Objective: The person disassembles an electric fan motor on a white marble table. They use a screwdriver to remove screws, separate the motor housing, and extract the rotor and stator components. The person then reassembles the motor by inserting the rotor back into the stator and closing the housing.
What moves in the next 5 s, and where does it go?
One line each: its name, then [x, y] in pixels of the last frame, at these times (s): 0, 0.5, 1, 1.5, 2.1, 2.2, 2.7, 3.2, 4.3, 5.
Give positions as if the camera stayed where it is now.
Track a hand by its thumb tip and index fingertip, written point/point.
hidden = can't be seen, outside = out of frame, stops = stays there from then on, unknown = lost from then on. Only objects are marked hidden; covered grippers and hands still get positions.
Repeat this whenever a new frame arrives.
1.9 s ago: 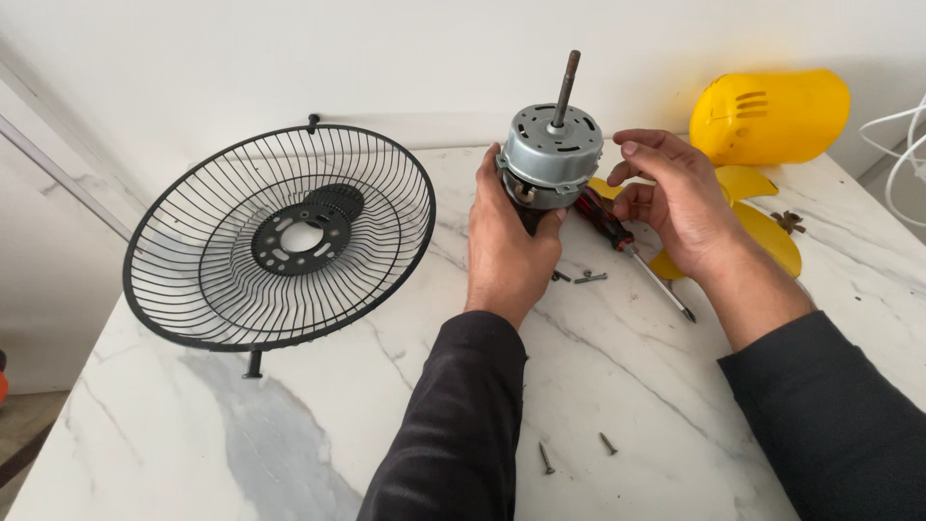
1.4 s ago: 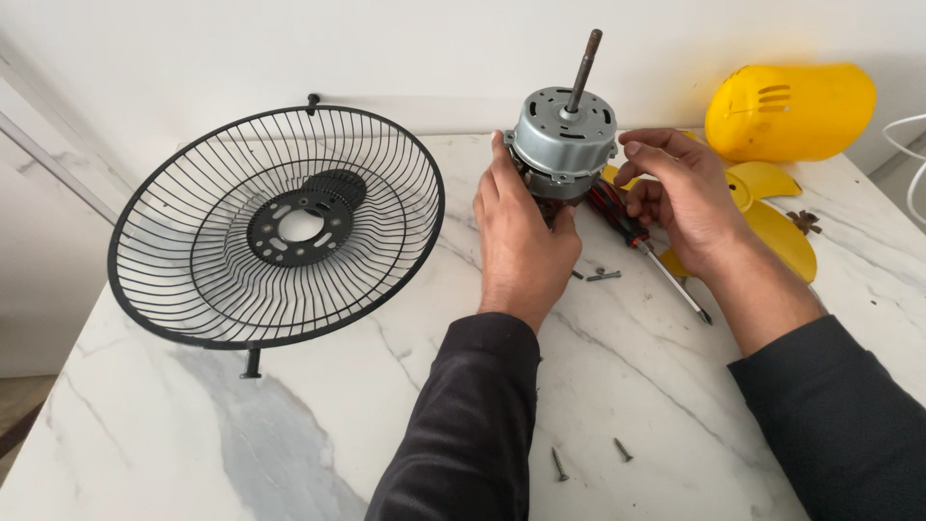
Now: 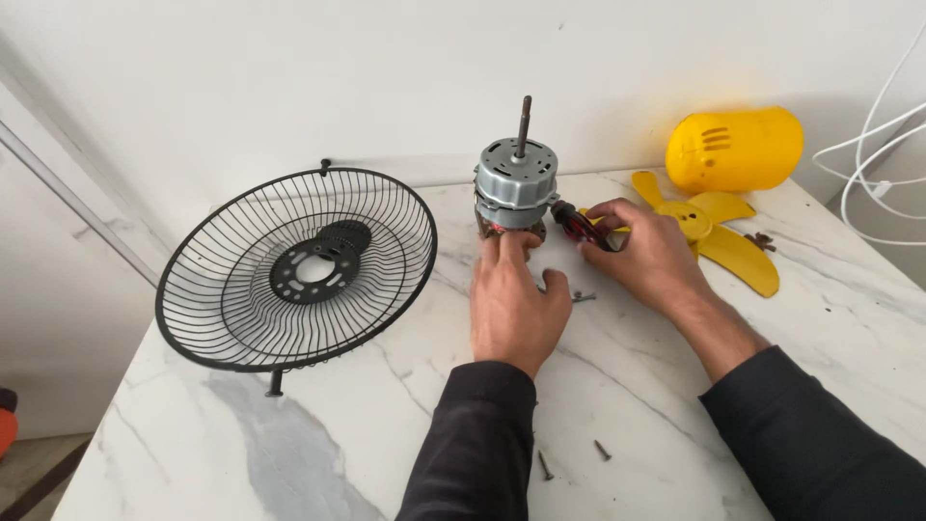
silver front motor housing with rotor and shaft: [517, 169] [517, 169] [517, 169] [517, 169] [514, 161] [508, 157] [462, 159] [446, 163] [471, 225] [468, 232]
silver rear motor housing: [514, 207] [514, 207] [514, 207] [514, 207] [519, 201] [514, 198] [495, 163] [489, 171] [523, 252] [526, 293]
red and black screwdriver: [590, 234] [656, 198] [664, 195] [670, 199] [659, 199] [660, 199] [663, 200] [653, 213] hidden [631, 269]
left hand: [549, 273]/[532, 239] [551, 290]/[557, 271] [546, 284]/[553, 263] [517, 243]/[477, 227] [553, 206]/[488, 144] [545, 200]/[482, 143] [496, 167]/[437, 163] [467, 165]/[438, 174] [508, 260]/[452, 218] [465, 245]/[450, 217]
right hand: [585, 253]/[596, 221] [668, 171]/[661, 154] [691, 164]/[655, 156] [693, 168]/[662, 163] [670, 164]/[645, 165] [672, 163]/[648, 166] [674, 165]/[651, 163] [650, 176]/[635, 172] [528, 269]/[524, 206] [505, 341]/[502, 248]

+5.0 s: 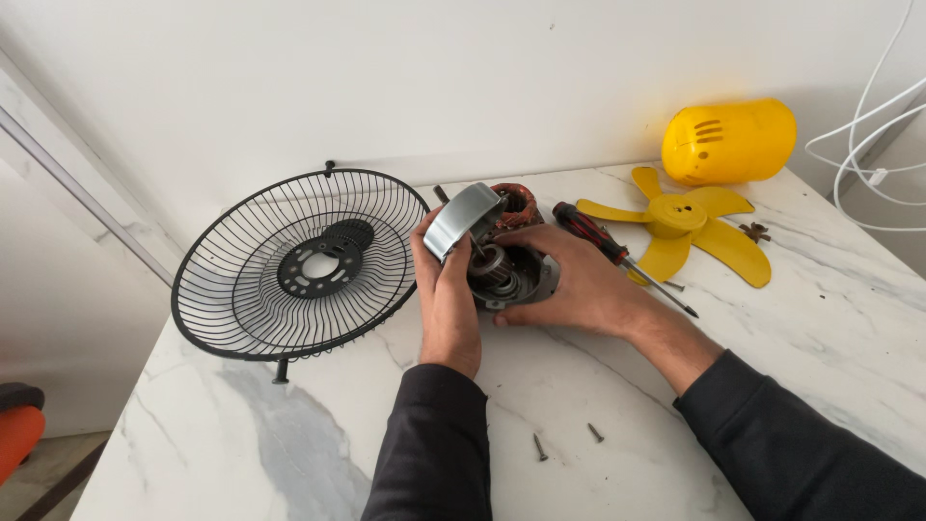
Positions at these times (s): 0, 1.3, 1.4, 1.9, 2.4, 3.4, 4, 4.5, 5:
silver front motor housing with rotor and shaft: [464, 224] [469, 227] [467, 226] [459, 207] [424, 181] [403, 175] [397, 181] [405, 189] [421, 188]
silver rear motor housing: [521, 281] [521, 285] [521, 285] [519, 282] [505, 292] stops
copper-wound stator: [512, 208] [512, 208] [512, 208] [512, 208] [512, 208] [517, 227] [503, 260] [514, 264] [521, 256]
left hand: [461, 236]/[447, 211] [487, 237]/[463, 220] [486, 238]/[463, 221] [474, 212]/[445, 194] [440, 183]/[415, 168] [423, 177]/[393, 165] [415, 182]/[385, 170] [424, 189]/[397, 177] [440, 189]/[412, 176]
right hand: [501, 326]/[498, 239] [510, 338]/[501, 236] [511, 338]/[504, 229] [512, 335]/[513, 221] [521, 233]/[543, 158] [512, 255]/[550, 186] [485, 294]/[534, 221] [506, 303]/[526, 208] [519, 287]/[530, 202]

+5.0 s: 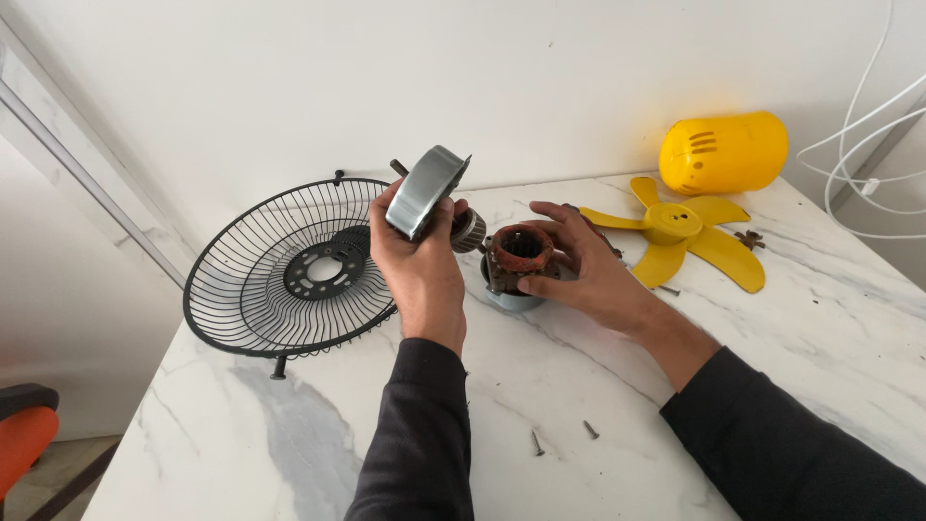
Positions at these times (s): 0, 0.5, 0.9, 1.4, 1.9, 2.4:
silver front motor housing with rotor and shaft: [428, 195] [429, 193] [424, 194] [429, 193] [456, 168] [490, 179]
left hand: [446, 196]/[420, 184] [445, 195]/[419, 183] [444, 198]/[414, 187] [446, 195]/[418, 182] [473, 179]/[447, 161] [503, 189]/[481, 167]
right hand: [521, 291]/[532, 210] [506, 313]/[527, 209] [508, 315]/[529, 225] [512, 315]/[530, 215] [512, 310]/[526, 214] [513, 306]/[527, 212]

